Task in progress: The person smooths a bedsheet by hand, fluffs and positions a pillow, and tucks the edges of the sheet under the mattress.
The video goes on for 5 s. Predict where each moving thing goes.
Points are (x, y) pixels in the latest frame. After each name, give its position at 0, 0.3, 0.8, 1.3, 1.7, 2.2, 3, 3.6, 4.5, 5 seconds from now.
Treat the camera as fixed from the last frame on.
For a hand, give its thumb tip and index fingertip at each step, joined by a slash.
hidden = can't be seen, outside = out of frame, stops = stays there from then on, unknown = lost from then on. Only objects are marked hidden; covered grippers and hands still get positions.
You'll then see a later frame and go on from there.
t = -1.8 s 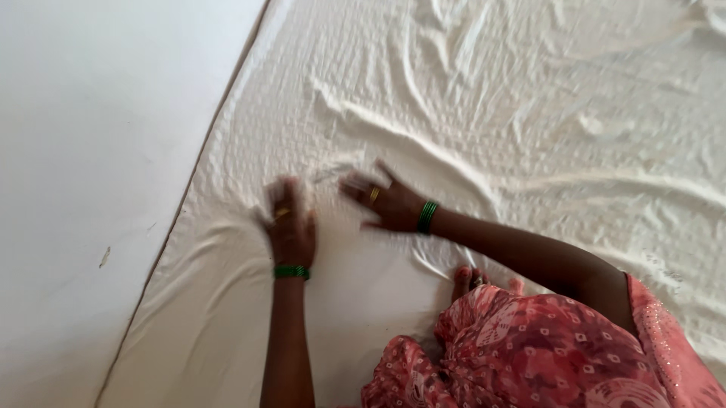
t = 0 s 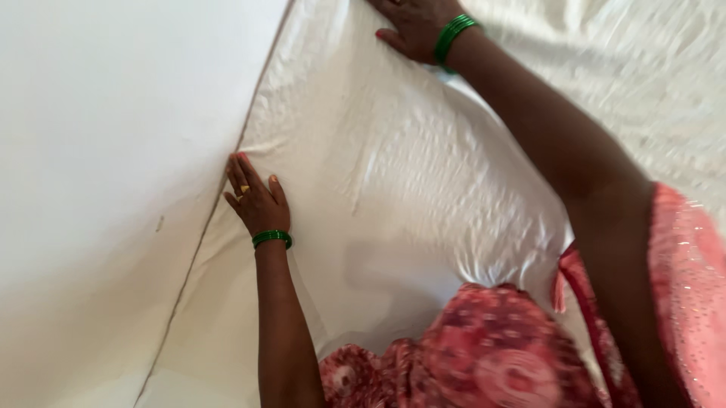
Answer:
white bedsheet: (420, 170) (438, 152) (447, 125) (473, 125) (457, 148) (470, 150) (451, 134) (436, 140) (565, 165) (537, 194)
left hand: (272, 176)/(238, 153) (295, 153)/(273, 124) (369, 161)/(353, 117) (335, 70)/(303, 27) (380, 126)/(366, 83) (340, 58)/(318, 9) (344, 25)/outside (349, 48)/outside (391, 48)/outside (368, 267)/(402, 264)
right hand: (378, 34)/outside (350, 37)/outside (344, 33)/outside (410, 196)/(380, 158) (416, 227)/(391, 187) (486, 44)/outside (456, 2)/outside outside (377, 142)/(385, 85) (445, 300)/(420, 264)

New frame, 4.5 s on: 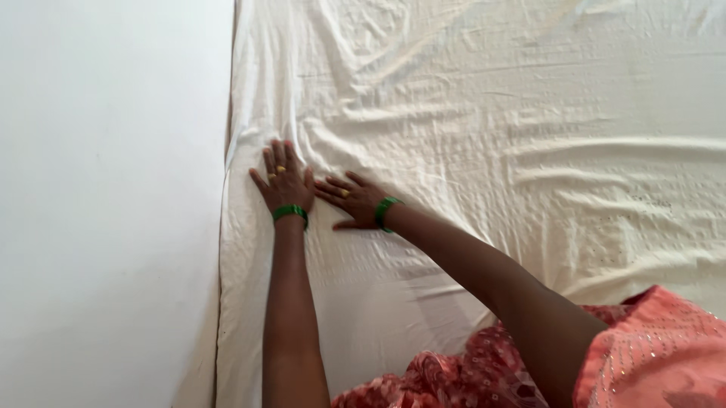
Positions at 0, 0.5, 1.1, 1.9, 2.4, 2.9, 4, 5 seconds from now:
white bedsheet: (454, 170) (455, 197) (466, 214) (478, 190) (480, 175) (469, 174) (461, 164) (469, 149)
left hand: (309, 167)/(287, 139) (387, 332)/(411, 309) (399, 209)/(400, 176) (447, 200)/(448, 168) (467, 227)/(485, 201) (419, 275)/(441, 251) (424, 196)/(433, 166) (390, 140)/(399, 108)
right hand: (333, 230)/(317, 191) (462, 316)/(424, 301) (428, 201)/(414, 166) (494, 146)/(500, 143) (497, 142)/(501, 141) (440, 240)/(413, 215) (446, 138)/(424, 115) (431, 82)/(420, 73)

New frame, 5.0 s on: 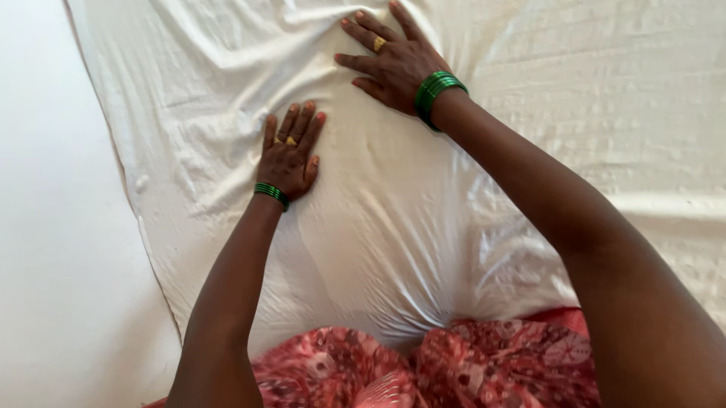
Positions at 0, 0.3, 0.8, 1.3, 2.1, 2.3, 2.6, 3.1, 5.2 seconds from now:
white bedsheet: (414, 170) (416, 170) (406, 142) (379, 108) (355, 106) (349, 113) (359, 137) (362, 151) (386, 126)
left hand: (313, 158)/(320, 113) (315, 154)/(320, 107) (288, 231)/(310, 201) (248, 128)/(253, 88) (194, 55)/(182, 2) (159, 52)/outside (185, 42)/outside (267, 30)/outside unknown
right hand: (353, 81)/(342, 59) (352, 77)/(349, 62) (352, 79)/(339, 43) (323, 113)/(308, 68) (253, 85)/(241, 22) (270, 108)/(247, 51) (262, 207)/(254, 165) (408, 94)/(462, 55) (278, 65)/(287, 8)

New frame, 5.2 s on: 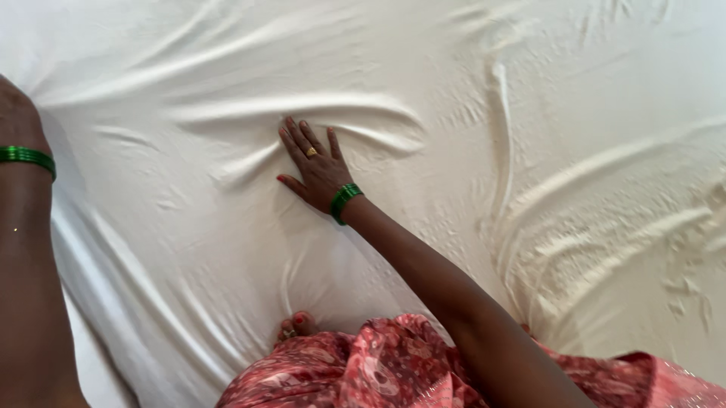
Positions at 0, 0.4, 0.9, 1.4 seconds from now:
white bedsheet: (397, 193) (375, 186) (330, 157) (339, 130)
right hand: (278, 178)/(280, 131) (254, 212)/(245, 159) (186, 188)/(167, 130) (162, 153)/(142, 95)

